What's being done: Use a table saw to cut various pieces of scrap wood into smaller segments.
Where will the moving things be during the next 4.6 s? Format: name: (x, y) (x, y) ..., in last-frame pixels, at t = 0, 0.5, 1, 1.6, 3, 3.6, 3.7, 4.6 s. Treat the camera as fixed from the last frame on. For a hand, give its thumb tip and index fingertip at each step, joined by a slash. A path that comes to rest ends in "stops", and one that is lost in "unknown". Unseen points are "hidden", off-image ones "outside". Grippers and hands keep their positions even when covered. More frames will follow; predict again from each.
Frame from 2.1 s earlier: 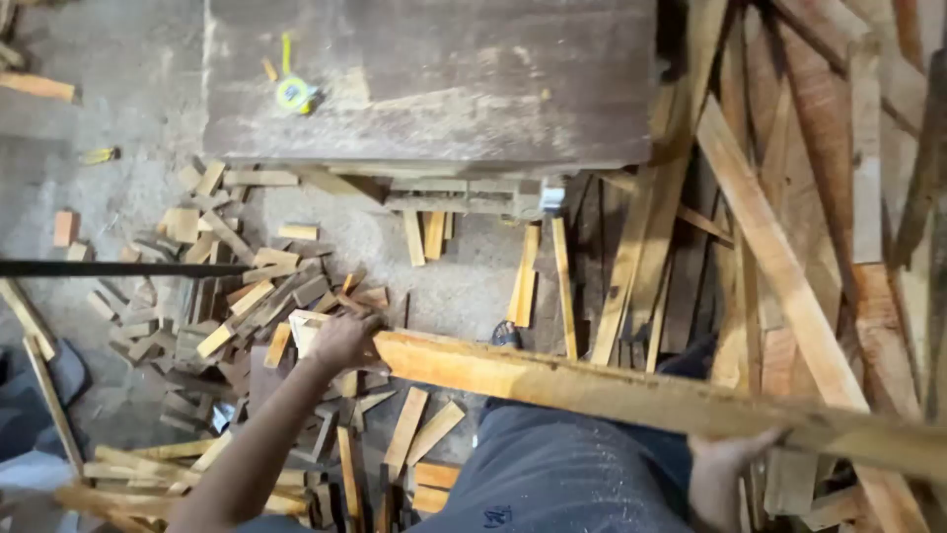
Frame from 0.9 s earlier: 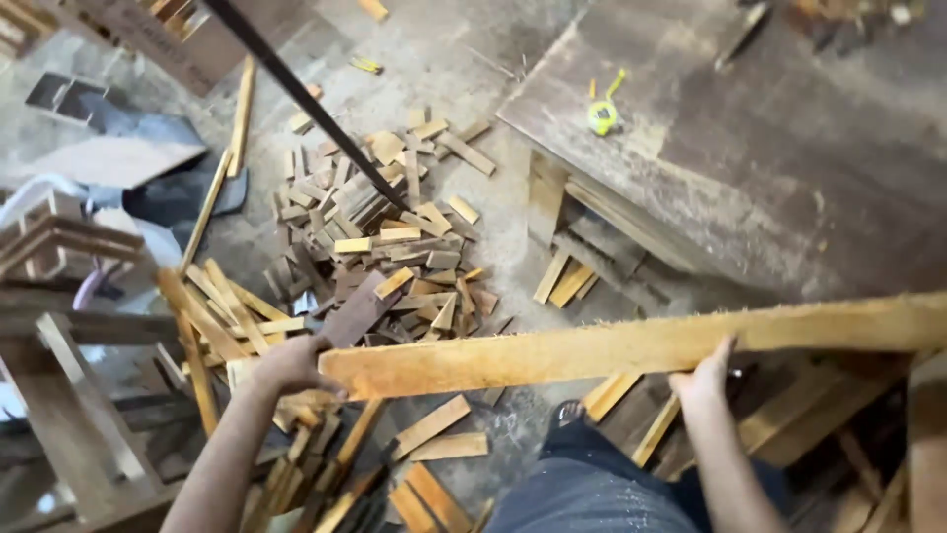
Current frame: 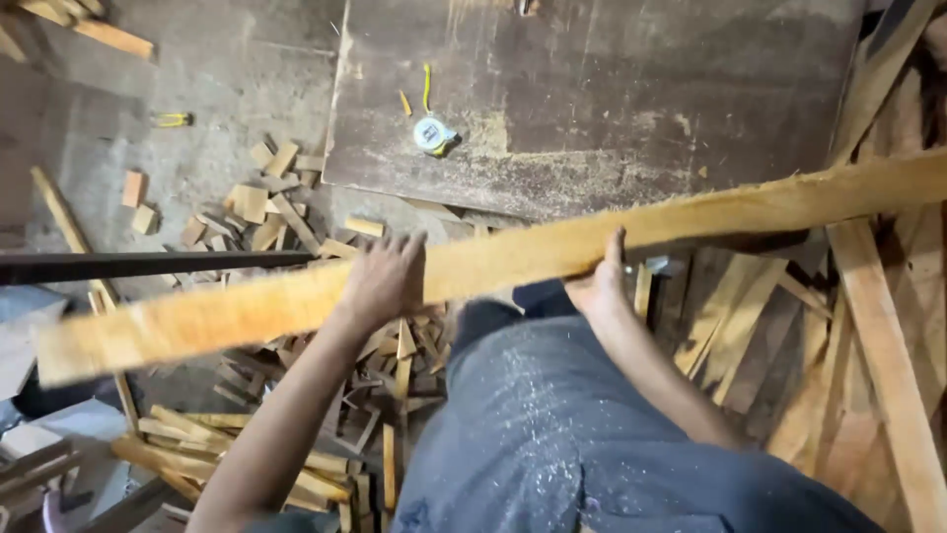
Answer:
long stacked wooden planks: (496, 259) (509, 179) (525, 126) (549, 158) (762, 202) (740, 200) (730, 194) (455, 188)
black pencil with white end: hidden hidden hidden (603, 265) outside outside outside (836, 278)
left hand: (434, 326)/(424, 233) (408, 188)/(407, 140) (391, 133)/(394, 71) (377, 146)/(377, 94) (587, 196)/(604, 139) (590, 189)/(600, 137) (592, 186)/(607, 132) (525, 228)/(530, 184)
right hand: (622, 229)/(585, 225) (602, 178)/(574, 175) (508, 171)/(533, 174) (599, 254)/(629, 223) outside outside outside (796, 303)/(825, 257)

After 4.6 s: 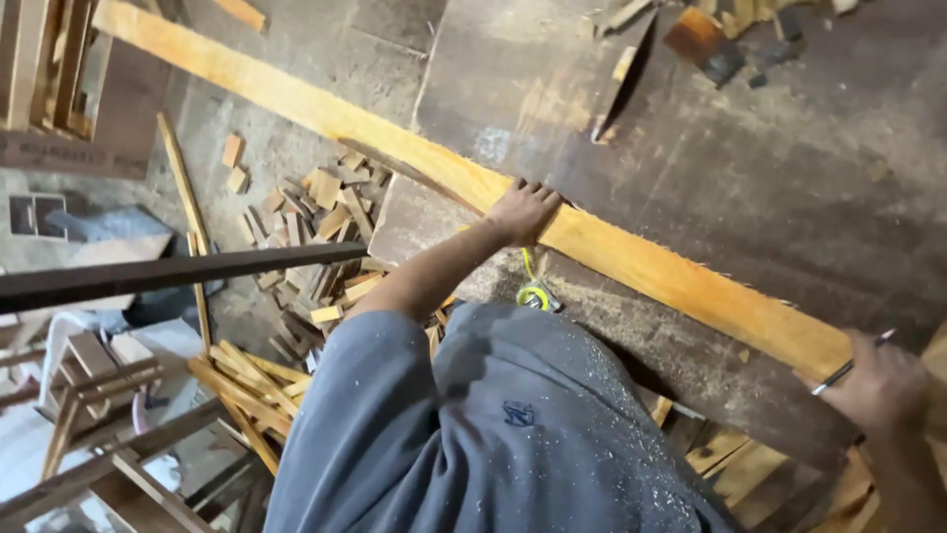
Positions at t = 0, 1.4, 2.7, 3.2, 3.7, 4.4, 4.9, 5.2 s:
long stacked wooden planks: (481, 190) (473, 158) (484, 142) (483, 139) (483, 135) (483, 137) (495, 140) (494, 138)
black pencil with white end: (851, 364) (650, 235) (650, 214) (659, 213) (664, 215) (673, 217) (683, 212) (697, 207)
left hand: (538, 241)/(552, 200) (406, 115)/(446, 119) (410, 90)/(448, 96) (411, 89)/(449, 93) (421, 90)/(455, 97) (427, 98)/(465, 103) stops
right hand: (801, 378)/(846, 340) (638, 256)/(670, 204) (650, 221)/(670, 177) (647, 231)/(675, 176) (653, 224)/(683, 176) (662, 232)/(690, 181) (669, 229)/(697, 177) (683, 226)/(713, 172)

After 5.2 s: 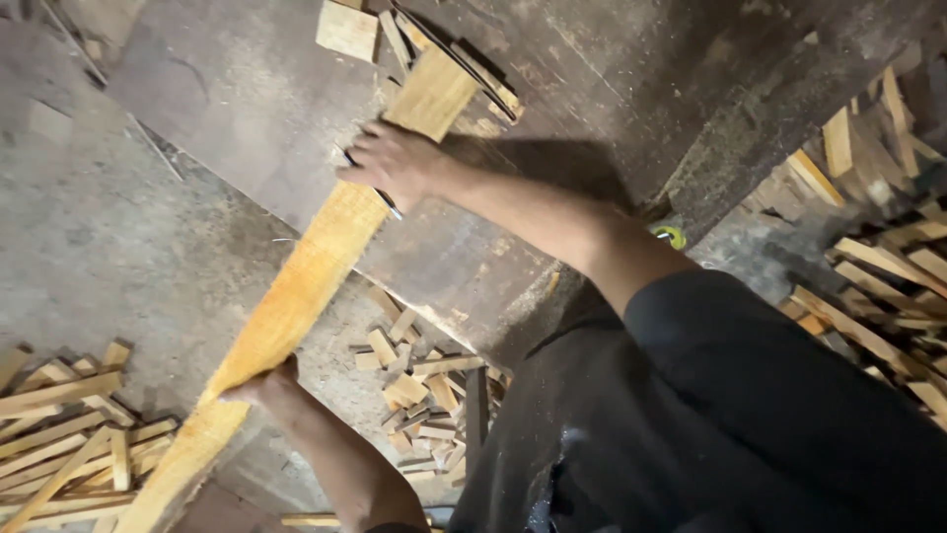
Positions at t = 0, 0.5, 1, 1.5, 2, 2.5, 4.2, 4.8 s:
long stacked wooden planks: (281, 318) (380, 299) (441, 205) (443, 188) stops
yellow tape measure: (666, 238) (666, 238) (509, 262) (547, 223) (488, 243) (497, 312) (361, 275) (341, 286)
black pencil with white end: (376, 188) (520, 169) outside (701, 122) (508, 247) (512, 266) hidden (505, 195)
left hand: (210, 402)/(228, 343) (318, 347)/(336, 303) (490, 273)/(476, 273) (530, 389)/(525, 394) (516, 348)/(495, 337) (521, 311)/(486, 278) (378, 273)/(369, 257) (352, 275)/(345, 272)
right hand: (395, 203)/(338, 168) (528, 208)/(483, 148) outside (642, 104)/(649, 78) (495, 263)/(471, 235) (501, 307)/(489, 280) outside (469, 202)/(467, 201)

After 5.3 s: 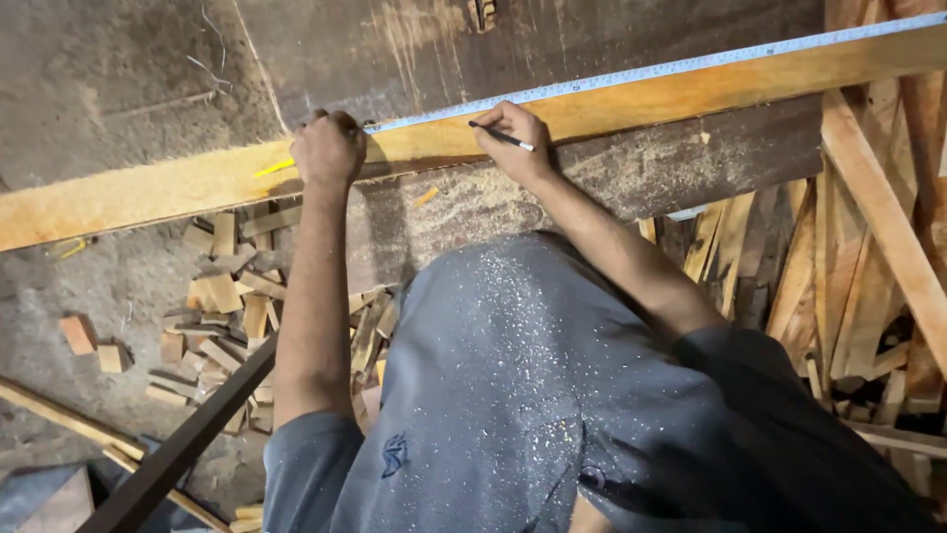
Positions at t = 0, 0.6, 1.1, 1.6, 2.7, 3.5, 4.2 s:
long stacked wooden planks: (444, 138) (444, 138) (444, 138) (444, 138) (444, 138) (444, 138) (469, 180)
yellow tape measure: (340, 133) (343, 131) (342, 129) (343, 130) (348, 165) (447, 224) (447, 255)
black pencil with white end: (502, 136) (516, 115) (511, 117) (509, 113) (591, 107) (637, 148) hidden
left hand: (356, 131)/(354, 128) (358, 132)/(357, 129) (358, 132)/(356, 127) (357, 132)/(357, 129) (373, 166)/(363, 161) (486, 236)/(453, 201) (428, 199)/(400, 147)
right hand: (478, 131)/(484, 126) (481, 116)/(479, 113) (477, 118)/(478, 118) (475, 117)/(475, 117) (572, 87)/(570, 75) (547, 174)/(552, 169) (558, 205)/(559, 168)

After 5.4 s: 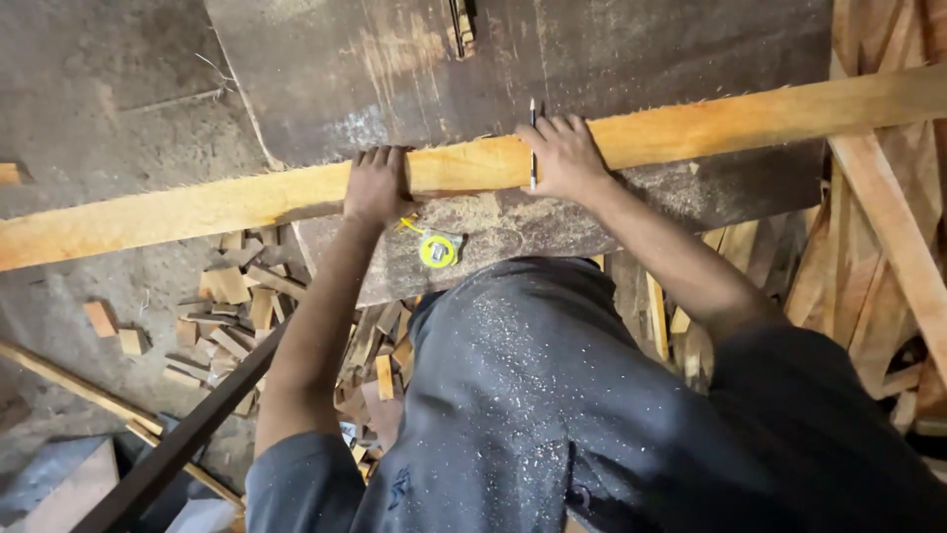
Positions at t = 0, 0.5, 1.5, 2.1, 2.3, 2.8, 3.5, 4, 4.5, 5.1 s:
long stacked wooden planks: (466, 166) (470, 146) (466, 110) (466, 106) (464, 105) (464, 96) (458, 91) (459, 81) (446, 60) (185, 161)
black pencil with white end: (533, 144) (528, 111) (532, 64) (533, 58) (534, 54) (532, 48) (532, 43) (530, 35) (525, 20) outside
left hand: (421, 207)/(398, 148) (415, 172)/(399, 114) (415, 131)/(400, 69) (414, 127)/(398, 63) (414, 126)/(398, 61) (413, 124)/(394, 57) (411, 124)/(394, 53) (412, 112)/(391, 50) (412, 103)/(386, 40) (397, 77)/(359, 29)
right hand: (522, 196)/(519, 128) (514, 166)/(515, 96) (522, 117)/(521, 47) (523, 115)/(519, 38) (522, 108)/(519, 36) (523, 107)/(517, 26) (521, 105)/(518, 23) (522, 95)/(518, 12) (518, 72)/(510, 2) (519, 39)/outside

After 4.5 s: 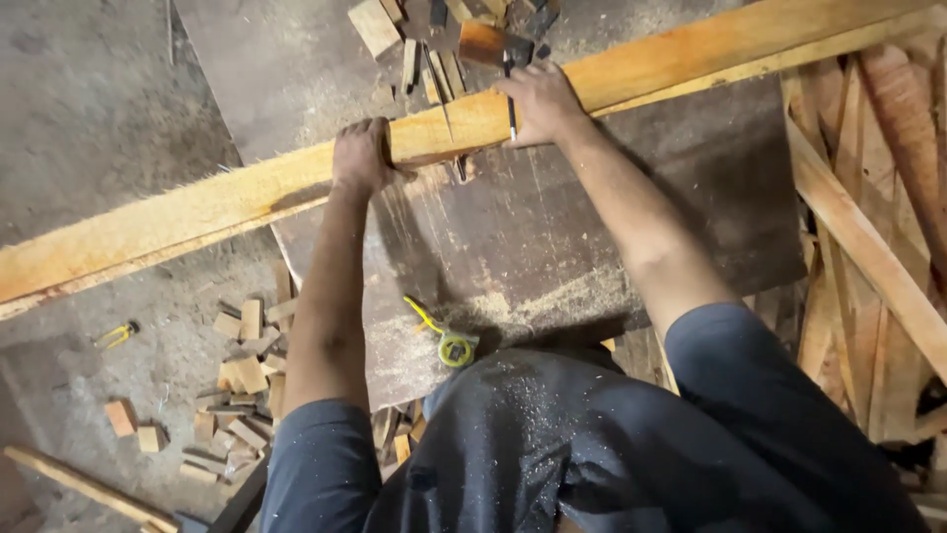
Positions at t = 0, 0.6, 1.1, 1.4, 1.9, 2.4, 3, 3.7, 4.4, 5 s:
long stacked wooden planks: (441, 130) (199, 240) (274, 264) (357, 244) (371, 247) (371, 247) (371, 247) (371, 247) (371, 247) (350, 254)
black pencil with white end: (511, 101) (512, 64) (578, 247) (522, 326) (533, 310) (533, 321) (534, 338) (412, 369) (517, 408) (523, 237)
short orange board: hidden (707, 29) (731, 147) (697, 243) (660, 219) (629, 227) stops
short pale yellow board: hidden (712, 63) (746, 170) (720, 205) (678, 263) (663, 290) (515, 258) (308, 418) (226, 205) (226, 205)
left hand: (411, 179)/(385, 125) (396, 156)/(360, 118) (447, 223)/(414, 179) (624, 212)/(595, 151) (517, 350)/(502, 318) (549, 398)/(527, 345) (414, 437)/(412, 397) (371, 468)/(368, 484) (207, 354)/(201, 361) (343, 294)/(306, 233)
right hand: (508, 145)/(496, 86) (506, 118)/(499, 47) (590, 277)/(557, 237) (520, 336)/(500, 287) (508, 317)/(502, 269) (622, 330)/(635, 291) (476, 307)/(454, 287) (385, 370)/(378, 353) (493, 386)/(501, 372) (500, 239)/(517, 183)

